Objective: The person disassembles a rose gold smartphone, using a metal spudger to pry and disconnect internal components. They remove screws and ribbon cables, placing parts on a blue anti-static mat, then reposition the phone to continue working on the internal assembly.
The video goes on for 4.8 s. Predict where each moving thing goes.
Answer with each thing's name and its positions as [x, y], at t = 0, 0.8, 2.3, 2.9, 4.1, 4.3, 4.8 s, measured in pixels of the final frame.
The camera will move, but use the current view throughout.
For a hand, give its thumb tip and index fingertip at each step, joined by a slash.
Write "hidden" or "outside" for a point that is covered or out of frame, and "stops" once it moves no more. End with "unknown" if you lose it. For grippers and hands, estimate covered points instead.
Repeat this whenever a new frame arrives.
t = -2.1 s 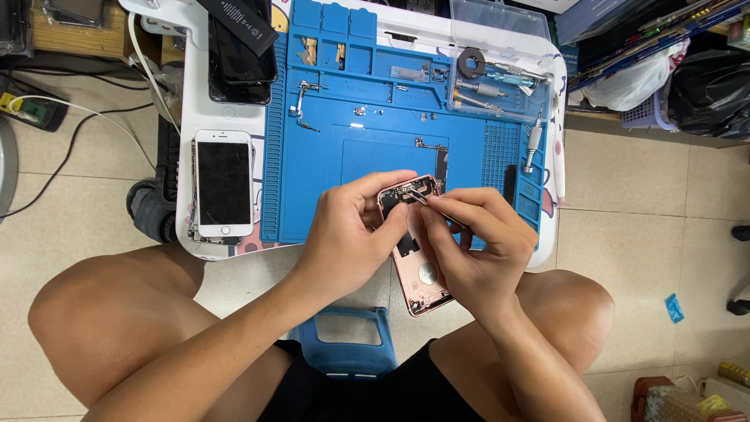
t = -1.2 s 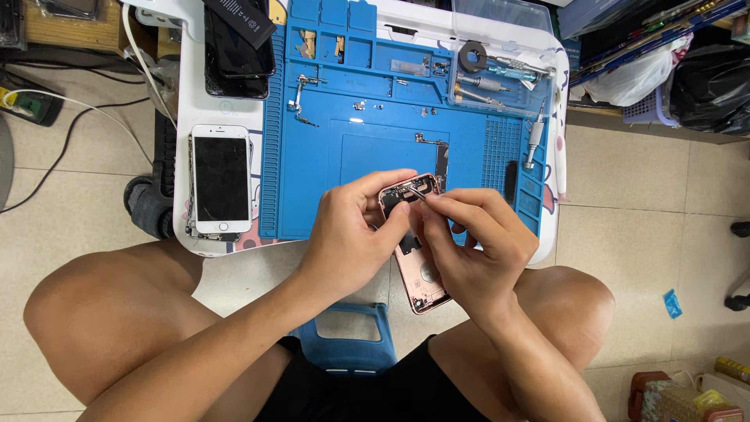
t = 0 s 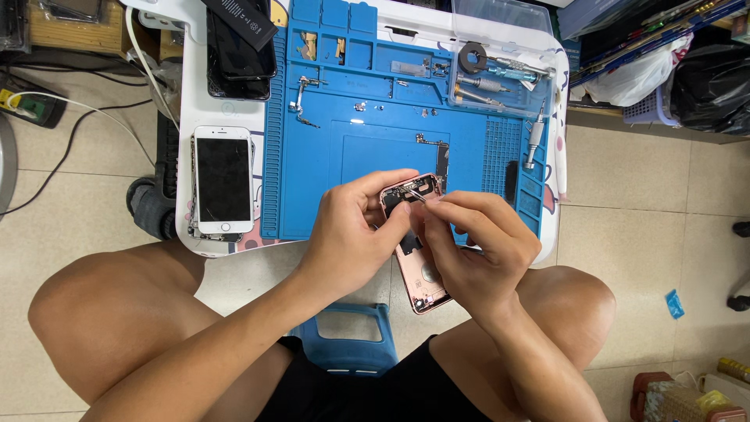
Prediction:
rose gold phone housing: [420, 244] [420, 244] [426, 272] [431, 271] [341, 134] [344, 149] [316, 167]
metal tweezers: hidden hidden [523, 207] [509, 214] [509, 192] [485, 187] [494, 197]
left hand: [401, 210]/[414, 175] [402, 210]/[417, 174] [422, 216]/[423, 185] [425, 220]/[430, 189] [337, 125]/[347, 101] [347, 144]/[363, 120] [324, 166]/[330, 153]
right hand: [424, 201]/[422, 207] [428, 202]/[424, 211] [505, 196]/[499, 196] [491, 205]/[489, 202] [462, 197]/[486, 203] [462, 189]/[468, 185] [500, 134]/[501, 137]

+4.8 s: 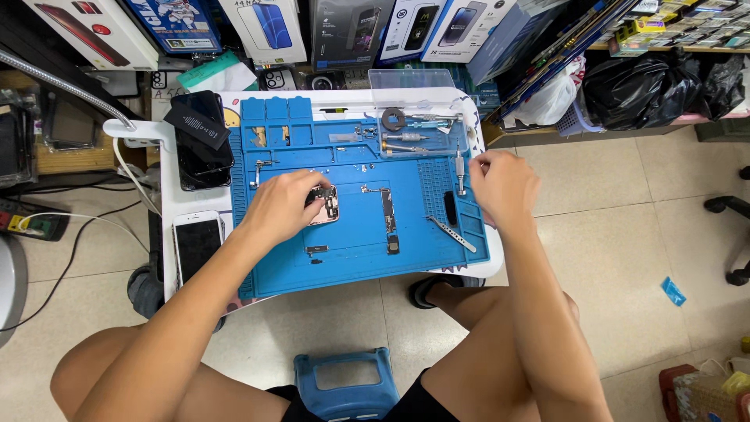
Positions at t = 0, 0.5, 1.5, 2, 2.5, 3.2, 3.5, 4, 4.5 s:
rose gold phone housing: [312, 205] [324, 185] [361, 149] [368, 166] stops
silver precision screwdriver: [461, 170] [497, 121] [412, 182] [394, 150] [375, 180] [330, 177] stops
left hand: [319, 204]/[323, 192] [338, 181]/[351, 161] [373, 190]/[364, 153] [351, 178]/[347, 185] [355, 187]/[352, 186] [355, 187]/[353, 181] stops
right hand: [475, 161]/[477, 164] [505, 134]/[496, 136] [388, 177]/[386, 174] [423, 151]/[431, 136] [399, 184]/[406, 177] [378, 171]/[383, 173] stops

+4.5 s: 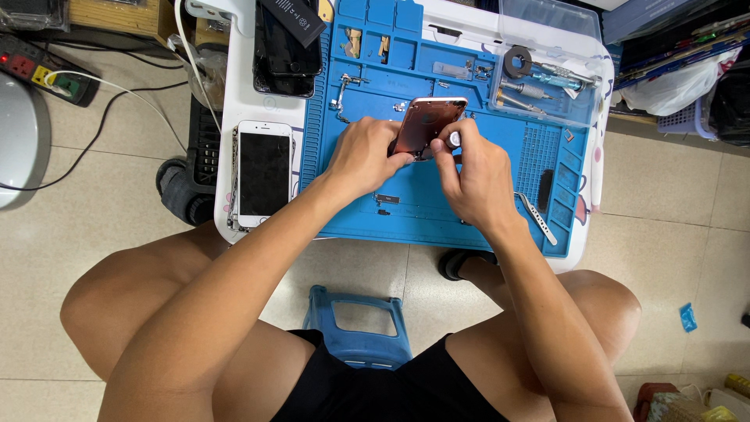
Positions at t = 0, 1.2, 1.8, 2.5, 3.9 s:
right hand: [438, 140]/[442, 141] [432, 144]/[437, 147] [440, 142]/[435, 139] [441, 138]/[436, 135] [434, 145]/[424, 137]

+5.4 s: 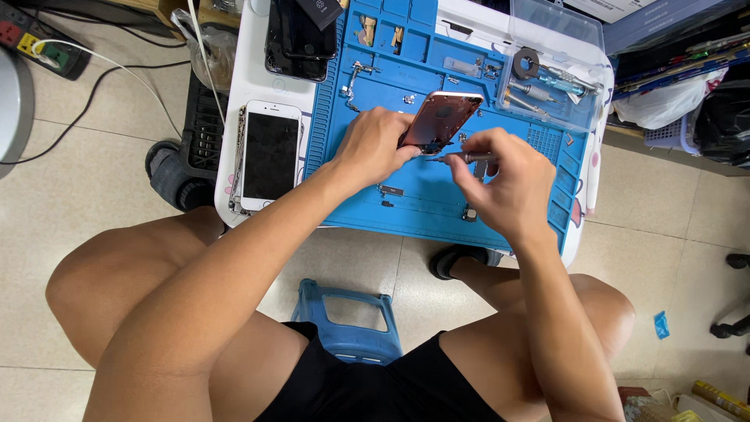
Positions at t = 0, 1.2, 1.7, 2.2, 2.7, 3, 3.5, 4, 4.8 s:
silver precision screwdriver: [465, 158] [461, 238] [465, 234] [476, 233] [487, 233] [494, 232] [497, 178] [464, 154] [452, 153]
right hand: [455, 155]/[468, 152] [446, 233]/[451, 229] [452, 232]/[445, 225] [455, 234]/[436, 226] [457, 237]/[439, 228] [496, 234]/[494, 217] [481, 180]/[486, 167] [446, 151]/[447, 151] [440, 146]/[443, 147]

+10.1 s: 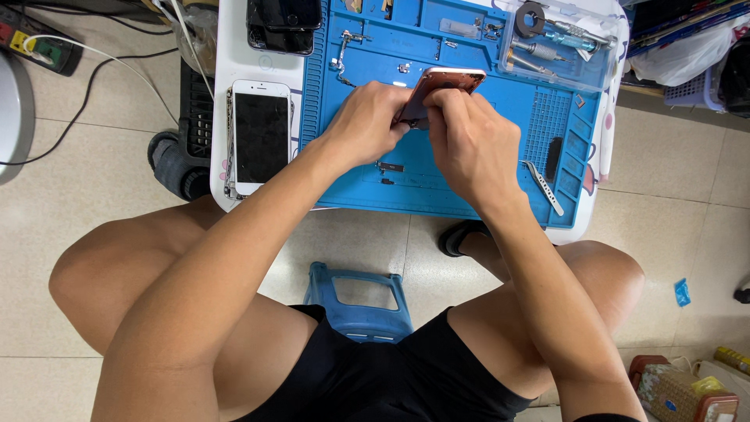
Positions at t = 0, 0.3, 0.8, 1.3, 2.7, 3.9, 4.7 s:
silver precision screwdriver: hidden hidden hidden [444, 118] hidden hidden [427, 126]
right hand: [435, 106]/[431, 104] [429, 107]/[437, 113] [437, 108]/[430, 104] [437, 113]/[437, 107] [434, 118]/[427, 105] [437, 117]/[435, 114] [422, 119]/[430, 115]

